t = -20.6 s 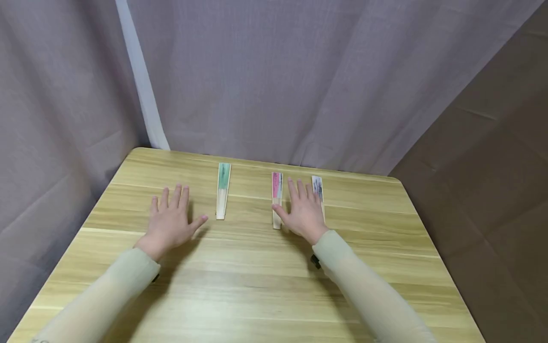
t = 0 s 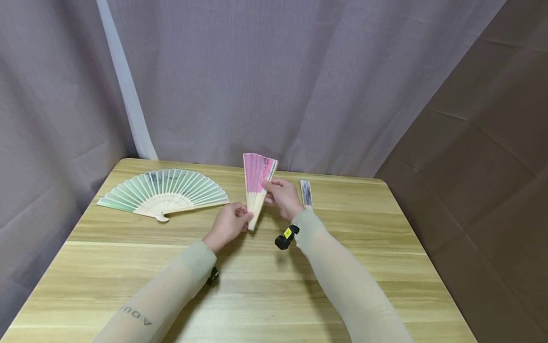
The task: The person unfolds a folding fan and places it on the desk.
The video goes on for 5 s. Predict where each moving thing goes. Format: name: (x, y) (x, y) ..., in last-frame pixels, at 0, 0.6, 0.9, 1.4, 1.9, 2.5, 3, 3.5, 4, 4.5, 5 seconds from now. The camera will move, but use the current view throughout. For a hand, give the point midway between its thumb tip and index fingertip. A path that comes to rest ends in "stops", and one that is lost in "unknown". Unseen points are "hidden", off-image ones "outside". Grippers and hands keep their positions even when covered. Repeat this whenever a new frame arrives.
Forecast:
pink folding fan: (257, 190) (256, 191) (253, 191) (249, 188) (248, 186) (244, 182) (243, 179) (244, 178) (243, 179) (241, 181) (237, 182)
left hand: (261, 215) (260, 218) (259, 218) (257, 216) (255, 214) (253, 210) (251, 207) (251, 207) (252, 207) (250, 209) (246, 211)
right hand: (273, 183) (275, 185) (276, 186) (278, 185) (281, 184) (283, 184) (286, 184) (287, 184) (288, 185) (287, 188) (284, 192)

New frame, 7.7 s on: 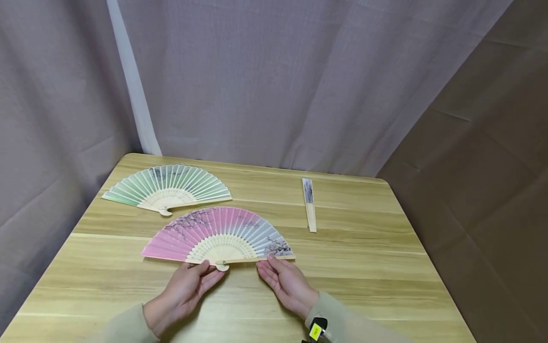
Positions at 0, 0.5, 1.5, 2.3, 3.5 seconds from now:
pink folding fan: (220, 236) (217, 239) (209, 245) (207, 248) (199, 247)
left hand: (218, 259) (210, 264) (197, 271) (194, 262) (303, 204)
right hand: (277, 255) (273, 257) (266, 263) (283, 249) (328, 194)

